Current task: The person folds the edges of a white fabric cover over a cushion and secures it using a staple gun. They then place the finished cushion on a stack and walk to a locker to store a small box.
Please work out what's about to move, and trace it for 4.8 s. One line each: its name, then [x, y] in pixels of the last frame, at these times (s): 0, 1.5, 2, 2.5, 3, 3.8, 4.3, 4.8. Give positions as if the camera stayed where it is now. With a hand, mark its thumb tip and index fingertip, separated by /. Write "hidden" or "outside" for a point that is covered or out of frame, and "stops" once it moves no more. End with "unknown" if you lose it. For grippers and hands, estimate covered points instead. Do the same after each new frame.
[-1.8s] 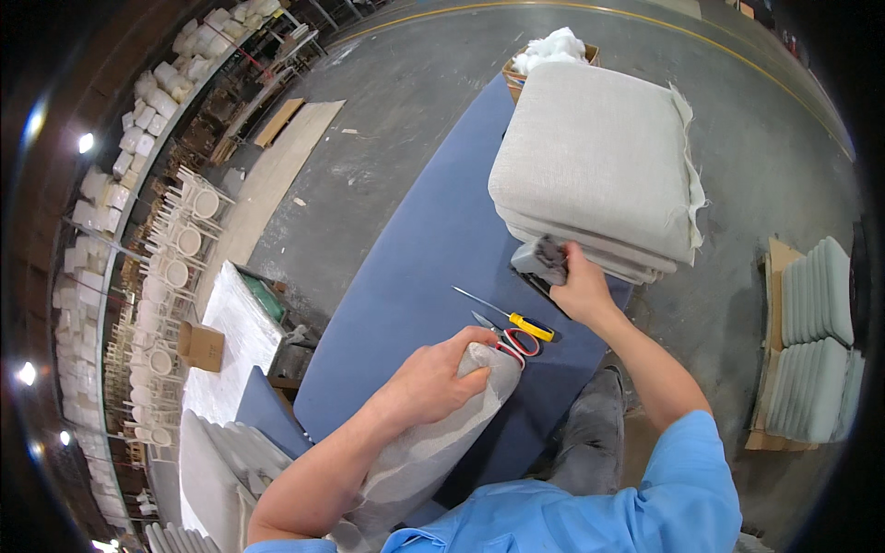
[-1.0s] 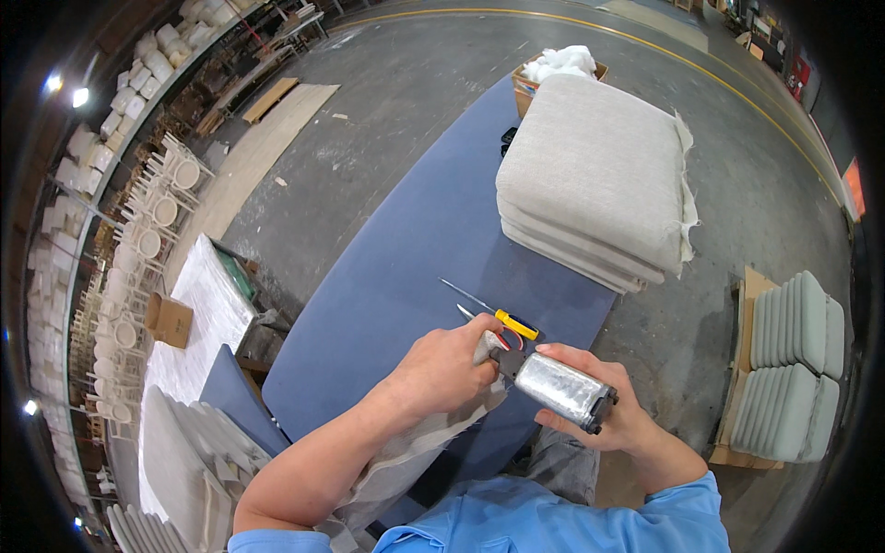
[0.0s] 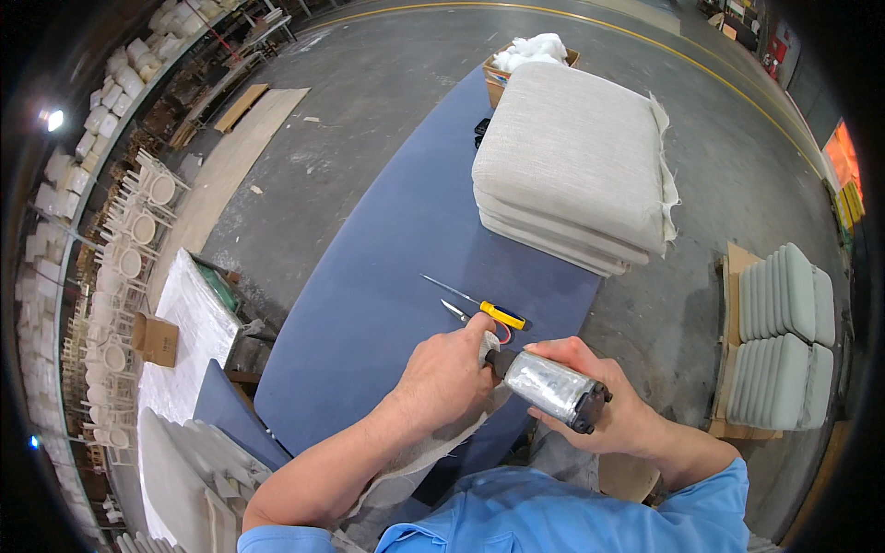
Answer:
pneumatic staple gun: [549, 387] [522, 281] [533, 278] stops
cushion with white fabric cover: [415, 456] [418, 421] [416, 412] [391, 422] [403, 419] [443, 432] [434, 414] [444, 414]
yellow-handled screwdriver: [484, 306] [484, 306] [484, 306] [484, 306] [484, 306] [484, 306] [484, 306] [462, 297]
red-handled scissors: [489, 328] [489, 328] [489, 328] [489, 328] [489, 328] [489, 328] [489, 328] [473, 335]
left hand: [485, 371]/[488, 335] [386, 465]/[356, 428] [372, 445]/[349, 411] [378, 441]/[363, 400] [400, 499]/[401, 493] [406, 299]/[380, 320] [392, 493]/[369, 492] [446, 505]/[438, 494]
right hand: [546, 408]/[533, 348] [501, 279]/[515, 276] [444, 289]/[425, 300] [446, 322]/[433, 320] [490, 280]/[469, 281] [499, 472]/[489, 458] [524, 335]/[526, 323] [477, 311]/[467, 296]

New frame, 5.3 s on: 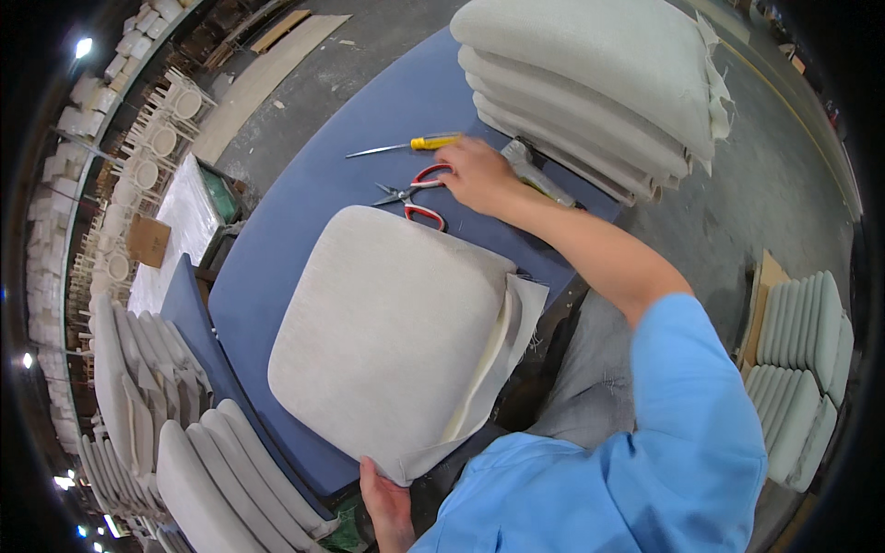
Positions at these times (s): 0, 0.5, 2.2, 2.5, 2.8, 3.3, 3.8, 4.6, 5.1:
cushion with white fabric cover: [394, 339] [384, 350] [412, 312] [410, 318] [409, 323] [406, 314] [414, 312] [403, 318] [415, 310]
red-handled scissors: [418, 196] [432, 166] stops
left hand: [360, 458]/[372, 439] [337, 468]/[351, 445] [453, 430]/[445, 412] [438, 452]/[429, 452] [492, 435]/[475, 414] [473, 371]/[468, 363] [486, 376]/[476, 375] [465, 363]/[449, 370] [462, 350]/[443, 363]
right hand: [441, 174]/[442, 158] [534, 293]/[539, 298] [506, 334]/[505, 339] [493, 346]/[494, 358] [486, 360]/[491, 376] [481, 356]/[483, 377] [441, 328]/[432, 301] [407, 321]/[385, 306] [512, 345]/[506, 346]

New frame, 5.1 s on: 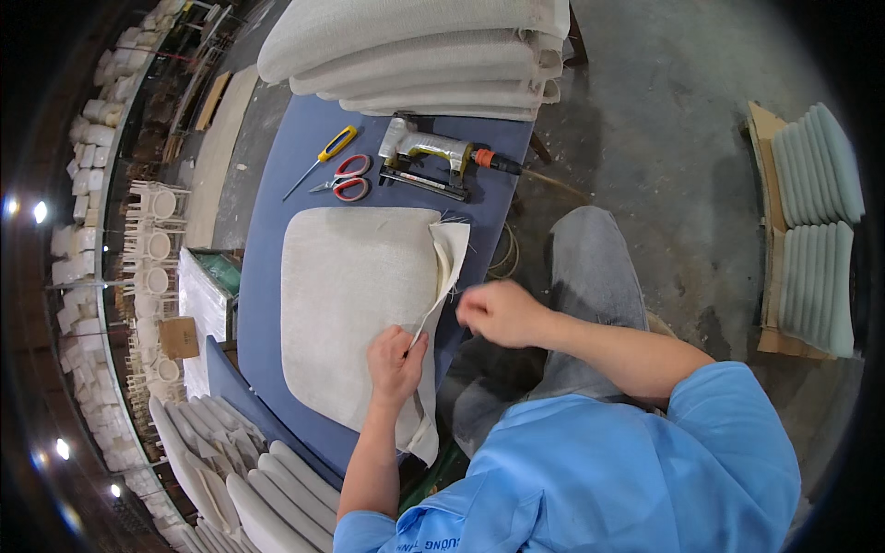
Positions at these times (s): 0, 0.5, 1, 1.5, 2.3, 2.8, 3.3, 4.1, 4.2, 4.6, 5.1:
pneumatic staple gun: [426, 152] [426, 152] [424, 146] [466, 245] [565, 235] [579, 263] [548, 264] [533, 250] [532, 249] [528, 252] [522, 258]
cushion with white fabric cover: [366, 315] [357, 315] [359, 306] [343, 304] [359, 299] [407, 259] [396, 255] [391, 255] stops
left hand: [424, 335]/[411, 353] [421, 333]/[409, 354] [429, 330]/[414, 348] [410, 289]/[401, 309] [445, 283]/[434, 306] [480, 274]/[467, 294] [468, 261]/[455, 283] [468, 260]/[458, 279] stops
right hand: [461, 316]/[462, 317] [438, 295]/[440, 291] [438, 149]/[438, 129] [471, 285]/[445, 237] [551, 271]/[532, 211] [578, 284]/[557, 233] [556, 277]/[520, 237] [540, 258]/[503, 225] [538, 257]/[502, 225] [535, 263]/[496, 229] [540, 267]/[496, 236]

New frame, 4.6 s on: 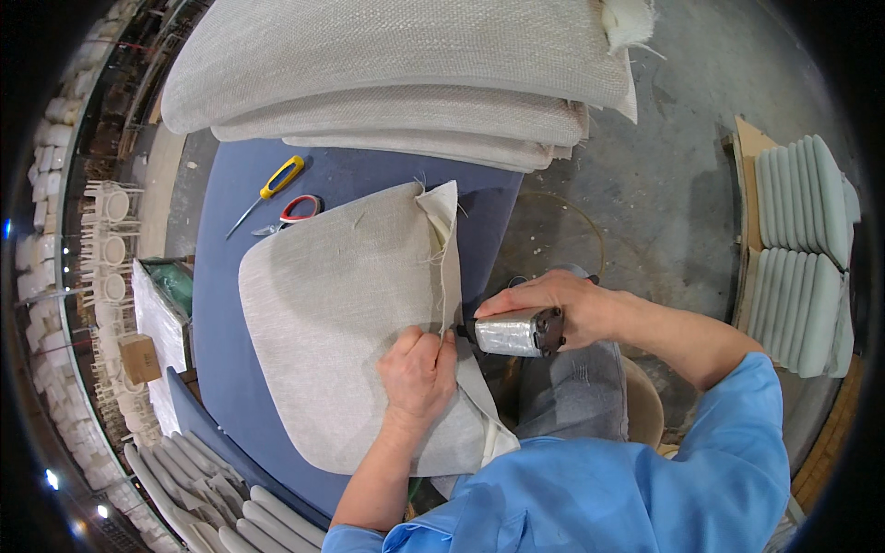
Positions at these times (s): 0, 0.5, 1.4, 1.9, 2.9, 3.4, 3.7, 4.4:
pneumatic staple gun: [514, 332] [507, 333] [645, 308] [637, 312] [636, 292] [598, 325] [560, 338] [516, 341]
cushion with white fabric cover: [354, 332] [354, 335] [349, 343] [368, 329] [369, 393] [366, 388] [362, 381] [353, 373]
left hand: [448, 335]/[437, 357] [447, 335]/[437, 351] [272, 405]/[262, 403] [271, 391]/[283, 391] [475, 317]/[455, 329] [433, 322]/[407, 340] [421, 320]/[398, 340] [420, 318]/[399, 342]
right hand: [522, 344]/[481, 314] [526, 344]/[479, 313] [629, 330]/[635, 281] [616, 341]/[622, 285] [615, 320]/[619, 262] [582, 352]/[577, 297] [556, 361]/[532, 310] [517, 362]/[482, 315]

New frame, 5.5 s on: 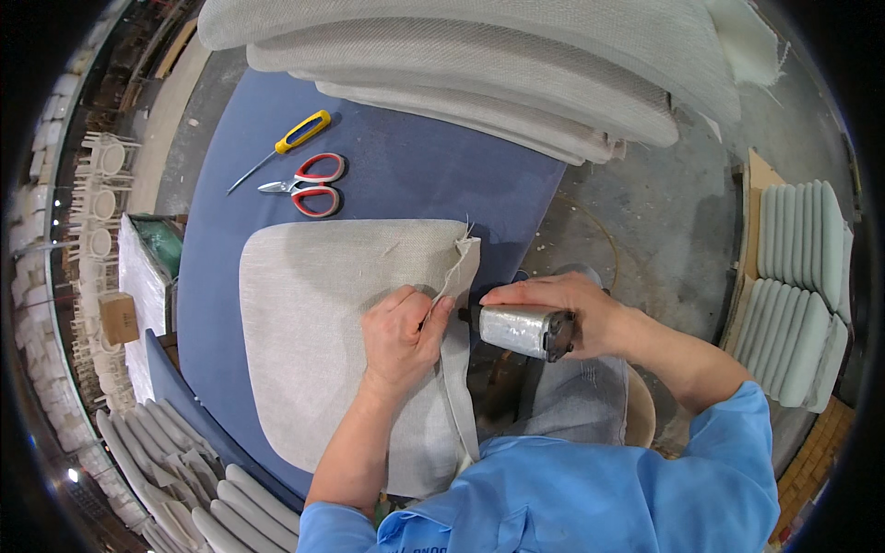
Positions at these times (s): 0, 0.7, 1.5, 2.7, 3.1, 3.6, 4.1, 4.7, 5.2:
pneumatic staple gun: [523, 329] [519, 327] [578, 316] [670, 322] [653, 328] [584, 375] [529, 392] [517, 399] [516, 403]
cushion with white fabric cover: [357, 346] [352, 345] [357, 358] [375, 343] [354, 349] [350, 344] [350, 333] [344, 332] [342, 329]
left hand: [450, 298]/[426, 322] [450, 297]/[429, 323] [441, 290]/[420, 313] [427, 324]/[415, 352] [493, 367]/[458, 390] [448, 390]/[427, 415] [447, 394]/[425, 421] [453, 393]/[433, 420] [453, 392]/[436, 417]
right hand: [527, 350]/[487, 299] [519, 346]/[485, 300] [577, 340]/[551, 285] [644, 343]/[656, 283] [627, 353]/[634, 291] [584, 387]/[560, 349] [546, 398]/[496, 372] [539, 402]/[480, 377] [525, 415]/[479, 381]

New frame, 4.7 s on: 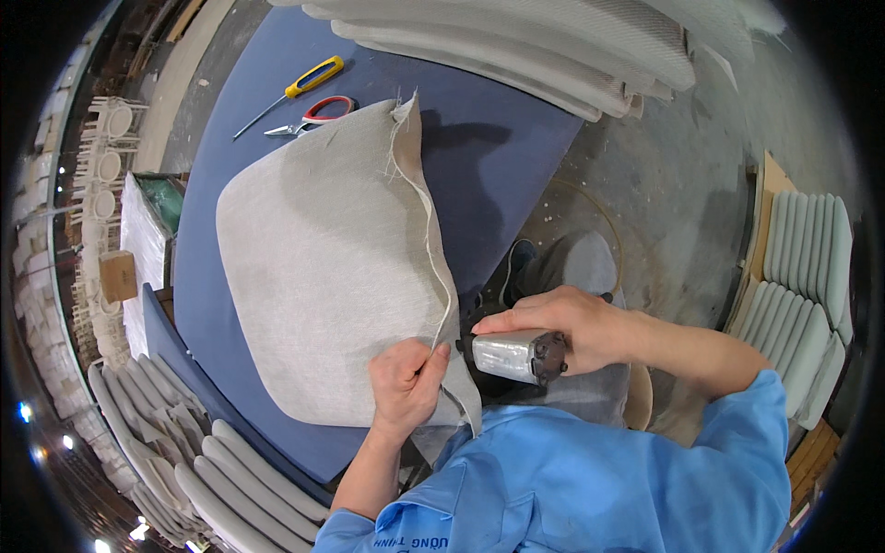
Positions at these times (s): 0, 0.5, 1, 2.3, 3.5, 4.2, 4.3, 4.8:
pneumatic staple gun: [516, 355] [514, 360] [511, 359] [643, 340] [658, 307] [591, 286] [573, 282] [636, 300]
cushion with white fabric cover: [339, 274] [338, 271] [333, 273] [332, 294] [342, 328] [341, 307] [337, 311] [351, 312]
left hand: [448, 345]/[425, 374] [449, 345]/[429, 371] [450, 347]/[433, 371] [435, 332]/[418, 329] [460, 267]/[436, 273] [454, 235]/[428, 248] [453, 237]/[428, 251] [508, 264]/[482, 283]
right hand: [538, 363]/[478, 327] [523, 375]/[477, 332] [516, 372]/[477, 332] [617, 361]/[635, 305] [627, 330]/[646, 266] [569, 320]/[572, 242] [553, 319]/[552, 242] [608, 332]/[613, 264]

